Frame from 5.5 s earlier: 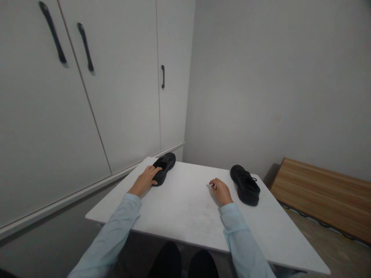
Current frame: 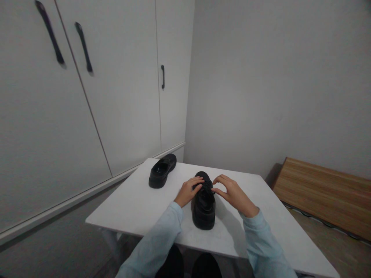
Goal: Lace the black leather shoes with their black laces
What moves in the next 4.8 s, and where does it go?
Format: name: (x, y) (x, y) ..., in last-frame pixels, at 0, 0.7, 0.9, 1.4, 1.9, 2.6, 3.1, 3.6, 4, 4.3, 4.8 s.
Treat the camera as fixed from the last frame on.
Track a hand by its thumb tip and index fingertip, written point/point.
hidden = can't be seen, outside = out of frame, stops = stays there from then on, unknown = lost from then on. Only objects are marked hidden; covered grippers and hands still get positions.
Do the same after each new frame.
black shoelace: (208, 187) (206, 187) (207, 186) (209, 182) (214, 188) (205, 184) (200, 183) (204, 184) (205, 187) stops
left hand: (202, 185)/(205, 182) (203, 189)/(205, 182) (203, 189)/(205, 182) (202, 189)/(205, 182) (201, 190)/(205, 183) (201, 185)/(201, 185) (184, 174)/(185, 174) (199, 182)/(198, 182) (207, 191)/(207, 187) (205, 192)/(205, 187) (203, 191)/(205, 188)
right hand: (212, 189)/(213, 186) (209, 190)/(208, 190) (209, 188)/(209, 190) (218, 180)/(218, 183) (229, 177)/(230, 180) (213, 186)/(210, 182) (208, 191)/(207, 183) (209, 188)/(207, 186) (209, 190)/(205, 186) stops

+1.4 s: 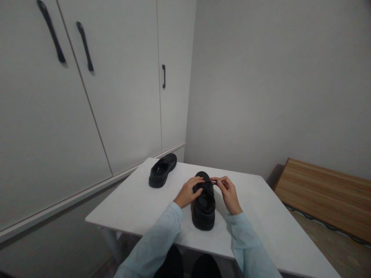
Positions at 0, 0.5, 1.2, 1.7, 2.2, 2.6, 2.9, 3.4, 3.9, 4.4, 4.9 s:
black shoelace: (210, 182) (215, 189) (206, 184) (201, 183) (204, 184) (206, 187) stops
left hand: (202, 189)/(206, 183) (202, 190)/(205, 183) (201, 185)/(202, 186) (185, 174)/(185, 174) (200, 183)/(198, 182) (208, 191)/(207, 187) (206, 192)/(206, 187) (204, 191)/(205, 188) (202, 190)/(205, 188) (203, 189)/(204, 187) (206, 190)/(205, 188)
right hand: (219, 180)/(219, 183) (230, 178)/(231, 181) (214, 186)/(211, 183) (208, 192)/(208, 184) (210, 188)/(207, 186) (209, 190)/(206, 186) (209, 192)/(206, 186) stops

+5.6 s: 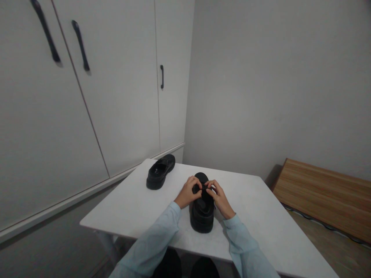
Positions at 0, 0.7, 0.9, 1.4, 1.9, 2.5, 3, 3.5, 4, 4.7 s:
black shoelace: (204, 188) (207, 186) (210, 185) (204, 187) (202, 186) (205, 187) (206, 185) (208, 186) (209, 186) (211, 181)
left hand: (201, 191)/(201, 189) (201, 191)/(201, 189) (201, 188)/(199, 187) (183, 172)/(185, 174) (192, 177)/(195, 179) (203, 193)/(206, 185) stops
right hand: (208, 189)/(209, 188) (214, 184)/(212, 184) (220, 181)/(221, 183) (229, 183)/(238, 178) (212, 185)/(211, 185) (206, 186)/(207, 188) (205, 181)/(206, 184) (206, 185)/(208, 187) (207, 181)/(209, 184) (214, 179)/(214, 176)

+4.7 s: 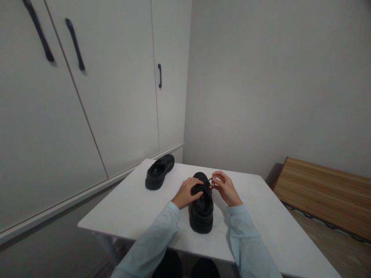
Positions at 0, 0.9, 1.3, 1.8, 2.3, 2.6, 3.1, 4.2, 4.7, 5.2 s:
black shoelace: (209, 182) (210, 184) (208, 186) (208, 186) (202, 186) (201, 186) (201, 185) (199, 184) stops
left hand: (202, 193)/(204, 185) (202, 193)/(204, 185) (202, 191)/(204, 184) (193, 179)/(193, 180) (200, 188)/(199, 188) (200, 185)/(199, 187) (199, 183)/(198, 184) (196, 181)/(195, 182) stops
right hand: (213, 179)/(214, 176) (210, 185)/(211, 186) (217, 175)/(219, 174) (205, 192)/(203, 179) (204, 196)/(202, 180) stops

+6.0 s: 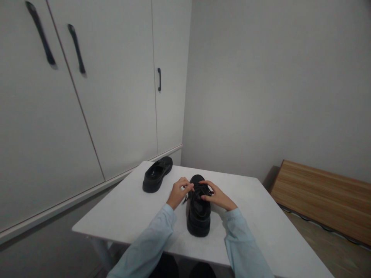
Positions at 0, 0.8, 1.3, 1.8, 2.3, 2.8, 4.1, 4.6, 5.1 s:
black shoelace: (195, 188) (205, 189) (205, 188) (206, 187) (206, 187) (207, 187) stops
left hand: (194, 184)/(193, 191) (195, 188)/(198, 185) (196, 187)/(199, 185) (199, 193)/(198, 183) (200, 194)/(199, 184) stops
right hand: (202, 198)/(200, 183) (205, 189)/(206, 186) (205, 186)/(206, 188) (205, 184)/(206, 186) (205, 187)/(207, 181) (207, 184)/(208, 181) (208, 189)/(207, 186) (212, 187)/(210, 183) (216, 181)/(219, 176)

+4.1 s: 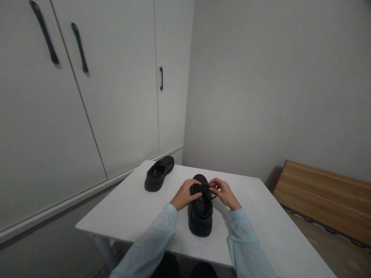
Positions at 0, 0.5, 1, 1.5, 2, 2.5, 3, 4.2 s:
black shoelace: (210, 188) (211, 187) (212, 186) (212, 187) (210, 188) (211, 187) (213, 185) (203, 187)
left hand: (201, 194)/(202, 185) (201, 194)/(202, 186) (201, 194)/(201, 186) (201, 194)/(201, 186) (201, 194)/(201, 186) (201, 194)/(201, 186) (201, 194)/(201, 186) (197, 187)/(196, 187)
right hand: (210, 188)/(209, 185) (214, 186)/(212, 182) (218, 180)/(221, 176) (218, 179)/(220, 175) (210, 188)/(210, 184) (213, 188)/(211, 183) (219, 184)/(217, 179) (204, 199)/(204, 181)

